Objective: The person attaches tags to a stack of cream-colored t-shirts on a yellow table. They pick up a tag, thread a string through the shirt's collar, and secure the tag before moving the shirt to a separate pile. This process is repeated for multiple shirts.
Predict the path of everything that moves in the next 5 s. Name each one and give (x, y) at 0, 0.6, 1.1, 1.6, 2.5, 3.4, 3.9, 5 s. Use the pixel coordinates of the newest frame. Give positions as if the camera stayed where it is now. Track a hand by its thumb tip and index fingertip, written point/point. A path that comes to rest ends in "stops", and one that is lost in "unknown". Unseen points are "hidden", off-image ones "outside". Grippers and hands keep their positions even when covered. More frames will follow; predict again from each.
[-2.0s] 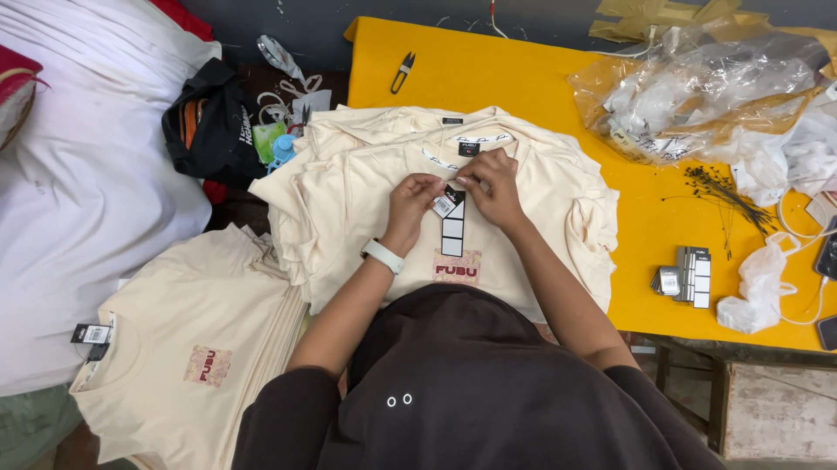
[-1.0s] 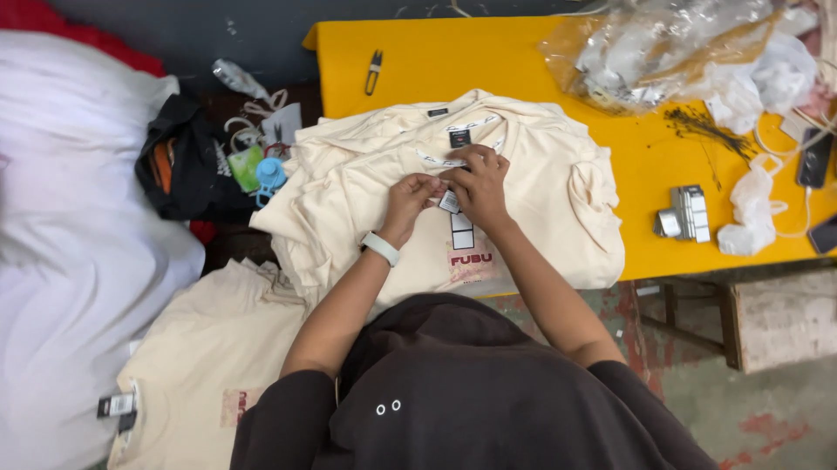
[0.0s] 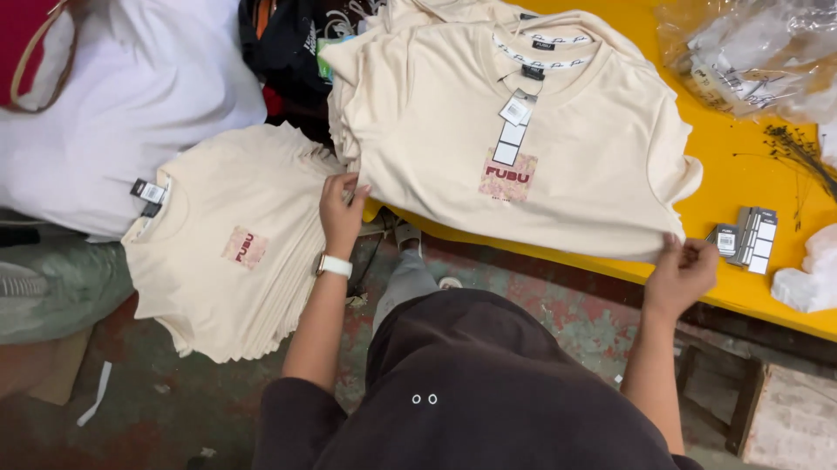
cream FUBU t-shirt: (510, 154) (470, 211) (210, 231) (318, 343) (232, 233) (247, 206) stops
left hand: (365, 186)/(357, 179) (202, 296)/(191, 309) outside outside (250, 325)/(244, 322) (378, 168)/(388, 166) (693, 233)/(691, 231) (734, 203)/(728, 202)
right hand: (667, 236)/(673, 247) (759, 120)/(775, 113) unknown

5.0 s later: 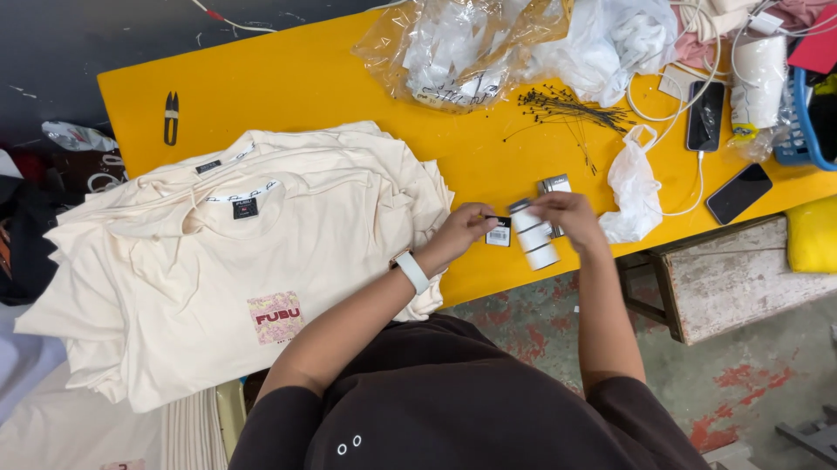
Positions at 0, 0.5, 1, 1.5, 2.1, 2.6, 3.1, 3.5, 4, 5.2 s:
black and white hang tags: (530, 235) (454, 269) (448, 265) (328, 335) (286, 299) (228, 296) (220, 293) (216, 280) (250, 284) (253, 276)
thin tag string: hidden (505, 132) (460, 208) (385, 295) (333, 239) (239, 272) (188, 287) (197, 285) (288, 270) (291, 264)
left hand: (493, 221)/(493, 217) (451, 239)/(453, 228) (444, 252)/(450, 249) (309, 320)/(316, 321) (249, 300)/(245, 290) (192, 277)/(185, 268) (179, 282)/(181, 278) (187, 289)/(188, 288) (225, 290)/(228, 291) (218, 286)/(214, 280)
right hand: (528, 210)/(529, 205) (506, 131)/(509, 132) (472, 199)/(469, 203) (446, 278)/(444, 279) (332, 224)/(336, 221) (245, 280)/(238, 276) (189, 286)/(181, 287) (199, 283)/(191, 288) (254, 278)/(244, 284) (242, 263)/(238, 270)

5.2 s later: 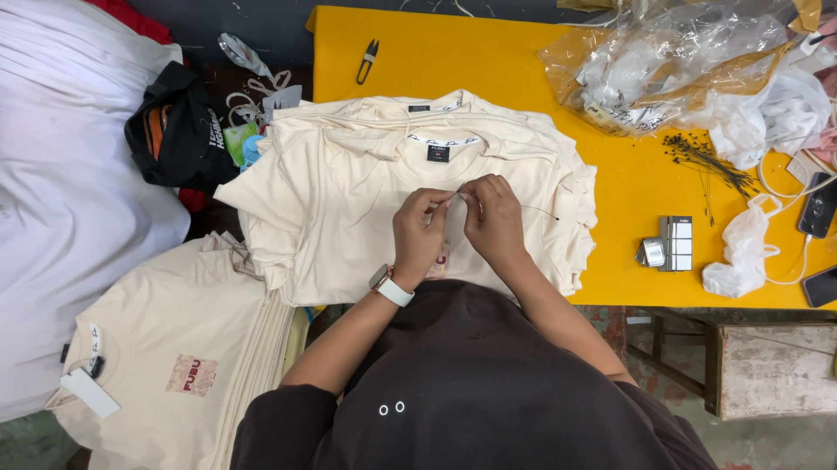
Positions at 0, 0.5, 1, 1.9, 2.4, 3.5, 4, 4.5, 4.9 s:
black and white hang tags: (456, 209) (414, 195) (421, 206) (433, 223) (433, 223) (443, 222) (437, 208) (437, 211) (441, 215)
thin tag string: (517, 205) (453, 196) (454, 180) (452, 158) (450, 156) (429, 155) (428, 168) stops
left hand: (445, 204)/(452, 197) (451, 213)/(460, 212) (449, 212)/(452, 213) (435, 154)/(435, 156) (437, 157)/(437, 155) (442, 215)/(443, 215) (421, 170)/(423, 168) stops
right hand: (466, 193)/(465, 197) (461, 202)/(451, 194) (455, 160)/(451, 163) (459, 153)/(461, 157) (454, 161)/(453, 149) (420, 148)/(415, 144) (434, 161)/(435, 163) (431, 163)/(430, 167) (429, 166)/(429, 172)

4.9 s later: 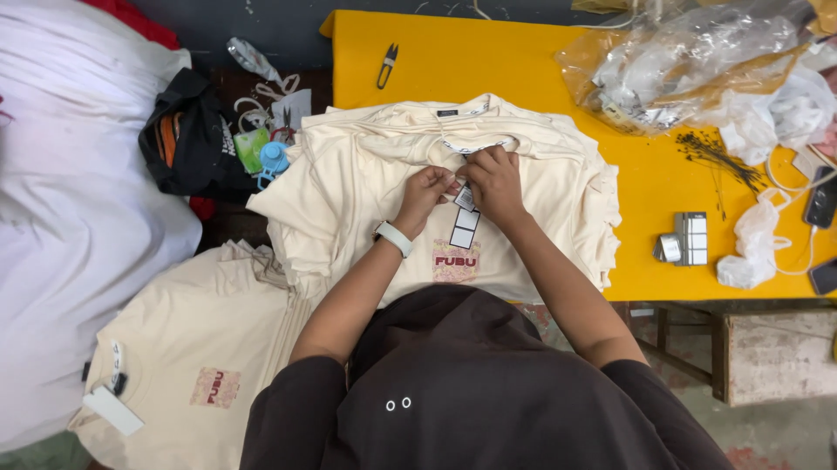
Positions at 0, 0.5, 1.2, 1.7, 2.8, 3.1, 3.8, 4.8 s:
cream FUBU t-shirt: (447, 225) (447, 225) (456, 222) (488, 275) (260, 404) (397, 454) (141, 399) (196, 349)
thin tag string: (460, 176) (483, 178) (483, 178) hidden hidden hidden hidden hidden
left hand: (453, 175)/(453, 176) (400, 142)/(397, 114) (345, 304)/(337, 306) (356, 420)/(329, 422) outside outside outside (406, 329)/(402, 305)
right hand: (463, 169)/(462, 174) (588, 193)/(596, 174) (591, 297)/(604, 299) (726, 280)/(716, 290) (420, 324)/(403, 324) (428, 376)/(409, 384) (231, 330)/(212, 352) (525, 295)/(528, 275)

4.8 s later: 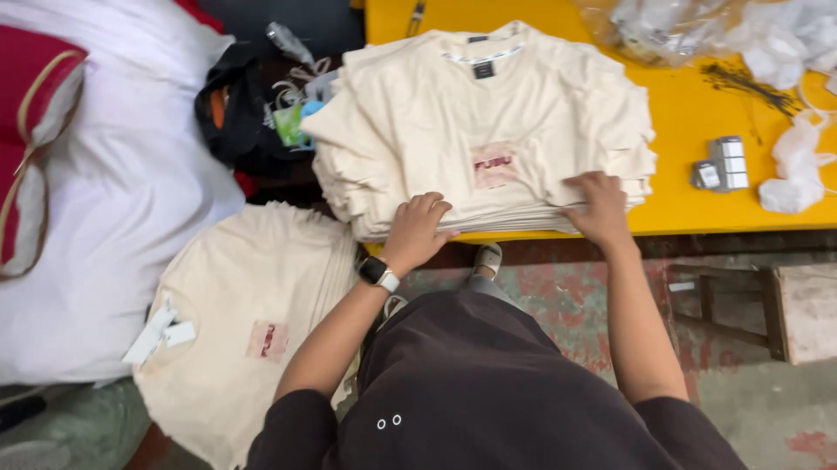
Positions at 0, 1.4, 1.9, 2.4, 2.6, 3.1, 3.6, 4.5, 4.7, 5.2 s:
black and white hang tags: (730, 163) (730, 163) (730, 163) (636, 153) (636, 164) (646, 172) (662, 183) (703, 146) (688, 136) (580, 116)
thin tag string: hidden hidden hidden hidden hidden hidden hidden (823, 65) (762, 70) (649, 31)
left hand: (449, 235)/(444, 213) (472, 220)/(455, 213) (684, 207)/(682, 202) (690, 130)/(685, 134) (679, 142)/(665, 153) (683, 144)/(677, 145) (707, 140)/(696, 135) (761, 104)/(773, 93) (747, 91)/(759, 75) (609, 75)/(610, 49)
right hand: (565, 206)/(567, 183) (708, 172)/(711, 169) (718, 172)/(719, 173) (768, 120)/(777, 118) (738, 147)/(759, 144) (753, 142)/(755, 147) (741, 127)/(740, 107) (819, 81)/(831, 69) (760, 75)/(772, 59) (654, 36)/(654, 27)

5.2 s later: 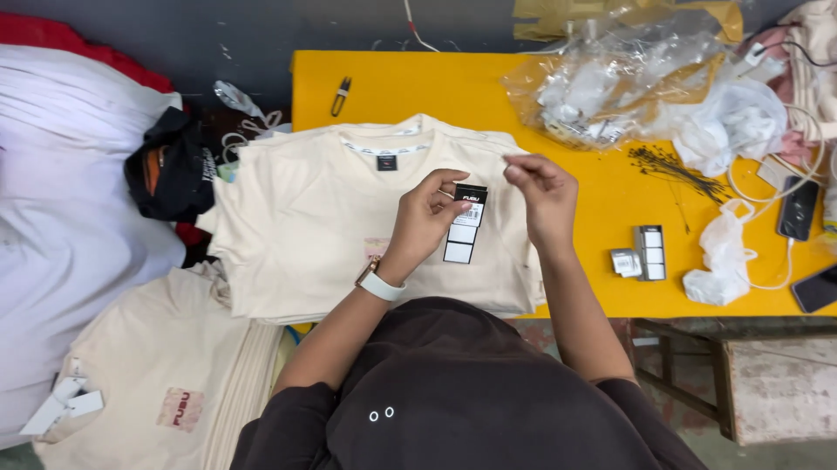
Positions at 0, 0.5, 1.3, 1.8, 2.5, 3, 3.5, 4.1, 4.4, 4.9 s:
black and white hang tags: (464, 222) (410, 208) (402, 217) (401, 222) (397, 230) (399, 232) (399, 232) (402, 221) (406, 226) (382, 211)
thin tag string: (505, 162) (424, 176) (410, 177) (402, 186) (411, 186) (402, 162) (394, 157) (400, 171) (391, 172) (369, 166)
left hand: (466, 203)/(465, 178) (404, 184)/(405, 167) (398, 191)/(399, 173) (394, 197)/(391, 177) (386, 224)/(395, 213) (382, 169)/(383, 169) (383, 163)/(383, 165) (400, 227)/(407, 228) (404, 224)/(411, 227) (369, 173)/(368, 170)
right hand: (510, 168)/(510, 159) (424, 176)/(422, 176) (411, 176)/(409, 180) (403, 183)/(402, 186) (410, 162)/(413, 162) (408, 166)/(405, 151) (397, 166)/(392, 148) (404, 172)/(397, 156) (378, 171)/(377, 154) (369, 158)/(365, 153)

